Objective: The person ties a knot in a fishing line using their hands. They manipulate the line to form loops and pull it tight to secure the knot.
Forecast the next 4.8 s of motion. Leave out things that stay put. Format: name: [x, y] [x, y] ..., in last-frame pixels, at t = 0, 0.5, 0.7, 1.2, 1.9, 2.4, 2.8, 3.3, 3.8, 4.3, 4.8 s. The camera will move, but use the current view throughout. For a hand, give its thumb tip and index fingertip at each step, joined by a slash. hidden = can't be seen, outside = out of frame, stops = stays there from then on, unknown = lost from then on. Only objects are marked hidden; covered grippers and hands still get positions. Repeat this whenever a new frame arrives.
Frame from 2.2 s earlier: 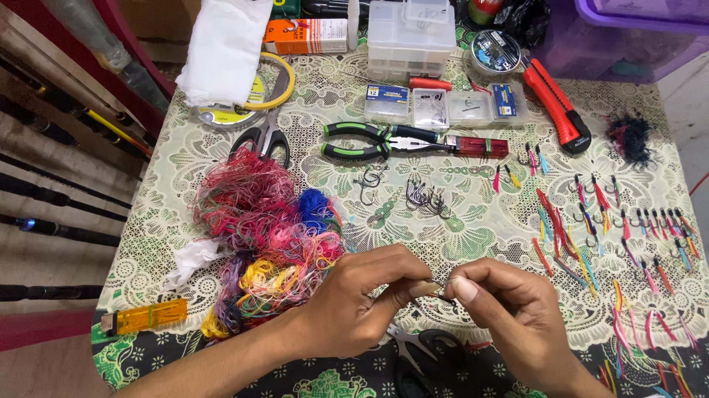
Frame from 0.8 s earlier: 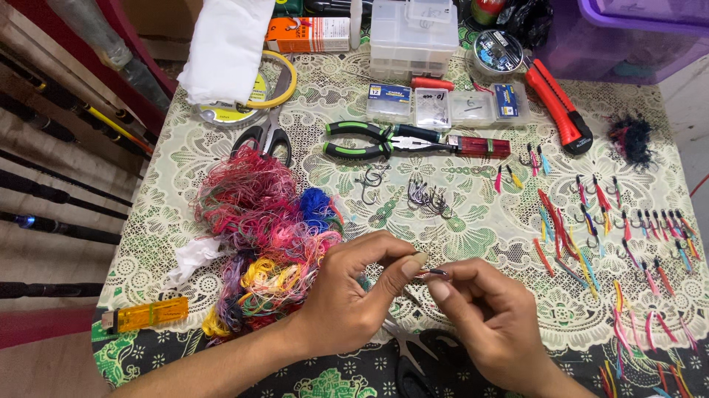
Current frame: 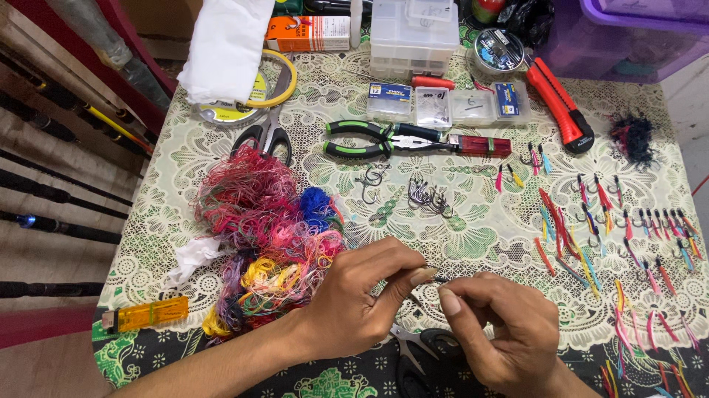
small fishing hook with thin line tied on: [436, 280] [440, 288] [441, 289] [445, 295] [445, 295] [439, 281] [432, 273] [430, 270] [436, 276] [440, 287] [445, 298]
left hand: [428, 277]/[423, 277] [431, 284]/[428, 287] [433, 285]/[427, 288] [436, 291]/[430, 291] [436, 289]/[432, 289] [425, 271]/[426, 274] [420, 263]/[421, 266] [421, 264]/[420, 265] [426, 272]/[422, 276] [431, 284]/[428, 284] [438, 292]/[434, 292]
right hand: [447, 296]/[445, 296] [456, 290]/[449, 296] [456, 290]/[450, 295] [460, 289]/[452, 296] [454, 284]/[447, 289] [448, 280]/[439, 283] [438, 287]/[432, 283] [427, 298]/[422, 290] [441, 298]/[438, 298] [464, 290]/[458, 290] [464, 276]/[456, 282]

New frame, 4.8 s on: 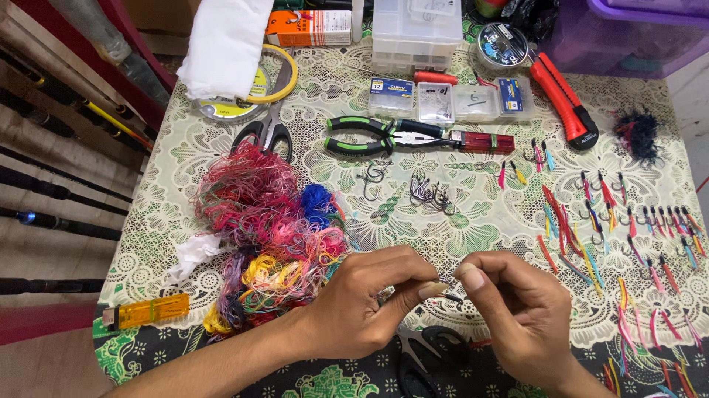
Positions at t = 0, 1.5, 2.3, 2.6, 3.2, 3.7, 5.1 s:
small fishing hook with thin line tied on: [448, 296] [440, 278] [444, 292] [445, 292] [440, 280] [432, 268] [437, 272]
left hand: [440, 290]/[437, 290] [430, 273]/[428, 276] [435, 286]/[433, 286] [435, 286]/[433, 286] [430, 273]/[431, 276] [422, 267]/[422, 267] [432, 279]/[423, 280]
right hand: [467, 274]/[458, 280] [455, 288]/[451, 291] [457, 277]/[455, 277] [458, 276]/[452, 275] [449, 280]/[442, 280] [448, 279]/[428, 267] [448, 270]/[439, 276]

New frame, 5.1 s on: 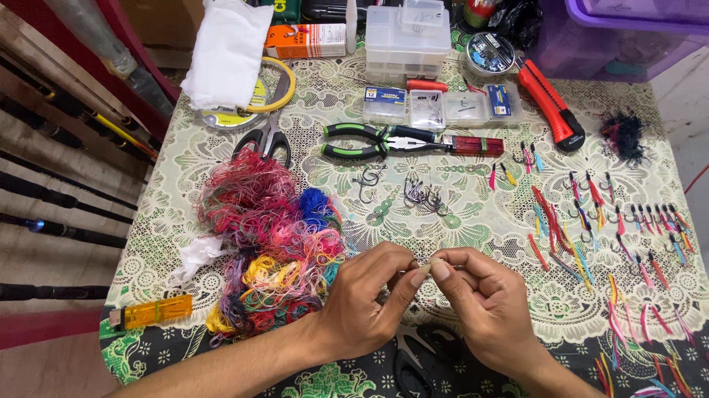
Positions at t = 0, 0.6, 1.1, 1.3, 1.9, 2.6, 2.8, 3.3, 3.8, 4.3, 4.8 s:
small fishing hook with thin line tied on: [427, 269] [426, 267] [420, 255] [420, 256] [444, 245] [437, 233] [434, 233] [432, 239] [433, 254] [434, 246] [428, 238]
left hand: [419, 274]/[412, 276] [420, 275]/[418, 276] [419, 276]/[419, 276] [418, 274]/[419, 273] [436, 251]/[445, 264] [426, 231]/[434, 242] [421, 233]/[431, 246] [427, 245]/[426, 260] [425, 250]/[426, 274] [428, 252]/[430, 252] [414, 241]/[417, 249]
right hand: [438, 268]/[430, 274] [435, 268]/[425, 272] [433, 260]/[426, 264] [434, 260]/[423, 265] [453, 249]/[439, 243] [446, 233]/[432, 231] [441, 235]/[427, 234] [440, 241]/[427, 245] [446, 252]/[434, 253] [444, 251]/[434, 248] [439, 257]/[425, 258]

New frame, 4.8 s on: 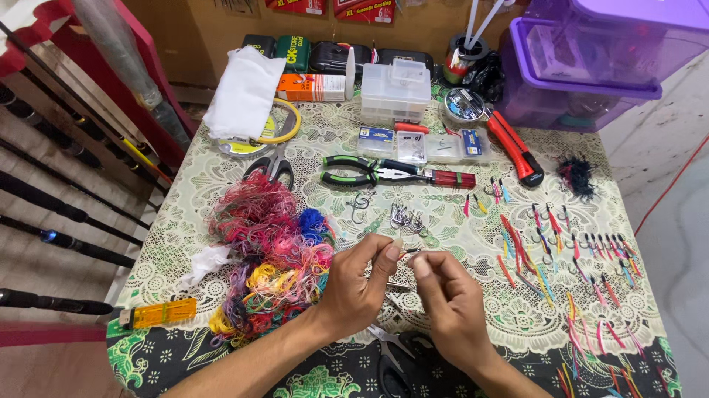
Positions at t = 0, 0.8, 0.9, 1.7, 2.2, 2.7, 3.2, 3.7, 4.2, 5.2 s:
small fishing hook with thin line tied on: [408, 251] [415, 265] [419, 269] [416, 265] [410, 260] [414, 268] [421, 280] [417, 271] [410, 263] [422, 281]
left hand: [395, 251]/[398, 259] [404, 258]/[401, 266] [408, 263]/[408, 271] [404, 262]/[409, 269] [397, 255]/[395, 262] [403, 262]/[400, 267] [411, 275]/[407, 281] [401, 265]/[402, 274] [397, 258]/[396, 266] [411, 275]/[408, 281]
right hand: [417, 268]/[406, 270] [432, 267]/[428, 263] [432, 264]/[430, 258] [424, 263]/[421, 256] [413, 283]/[410, 274] [429, 278]/[428, 278] [437, 268]/[438, 264] [423, 272]/[421, 268] [415, 282]/[414, 280] [439, 267]/[438, 268]

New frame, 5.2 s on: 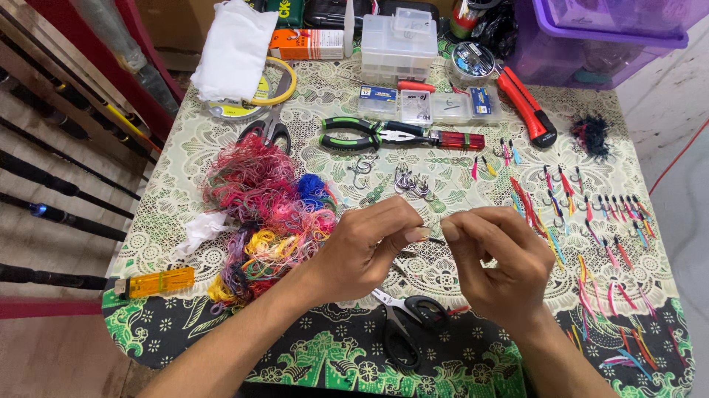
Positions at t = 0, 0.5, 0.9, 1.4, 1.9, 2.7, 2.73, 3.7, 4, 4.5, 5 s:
small fishing hook with thin line tied on: [432, 239] [426, 231] [421, 223] [426, 230] [434, 242] [422, 225] [422, 225] [424, 231] [431, 240] [430, 239] [422, 222]
left hand: [420, 232]/[417, 239] [414, 225]/[412, 233] [409, 217]/[404, 227] [414, 225]/[409, 232] [420, 235]/[418, 241] [408, 219]/[407, 226] [408, 219]/[407, 226] [416, 228]/[412, 232] [417, 233]/[418, 238] [419, 233]/[417, 237] [407, 218]/[405, 227]
right hand: [450, 225]/[448, 226] [436, 231]/[432, 229] [429, 239]/[428, 240] [445, 234]/[447, 237] [449, 225]/[450, 229] [428, 239]/[429, 237] [428, 239]/[429, 237] [442, 234]/[443, 237] [447, 231]/[449, 231] [443, 228]/[442, 231] [427, 242]/[428, 242]

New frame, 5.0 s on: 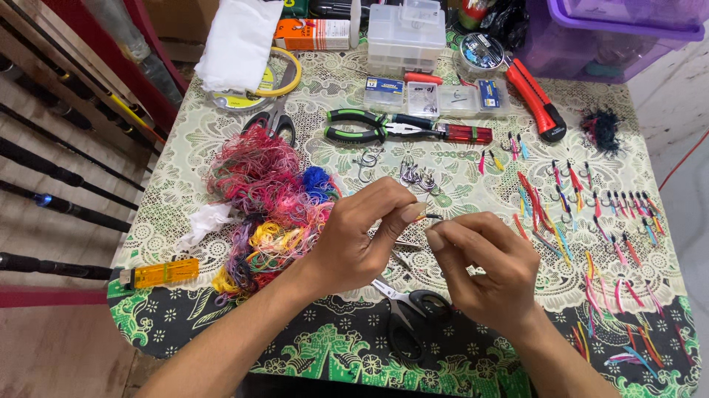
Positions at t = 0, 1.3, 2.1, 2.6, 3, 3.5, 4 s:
small fishing hook with thin line tied on: [429, 216] [439, 234] [428, 215] [428, 214] [427, 211] [427, 206] [450, 213]
left hand: [415, 211]/[412, 220] [429, 229]/[427, 233] [415, 208]/[414, 218] [415, 207]/[411, 216] [412, 204]/[411, 210] [415, 201]/[411, 210] [438, 208]/[436, 212]
right hand: [434, 235]/[435, 235] [453, 221]/[453, 224] [433, 229]/[436, 226] [431, 232]/[431, 233] [432, 234]/[431, 232] [442, 226]/[442, 226] [467, 196]/[467, 198]

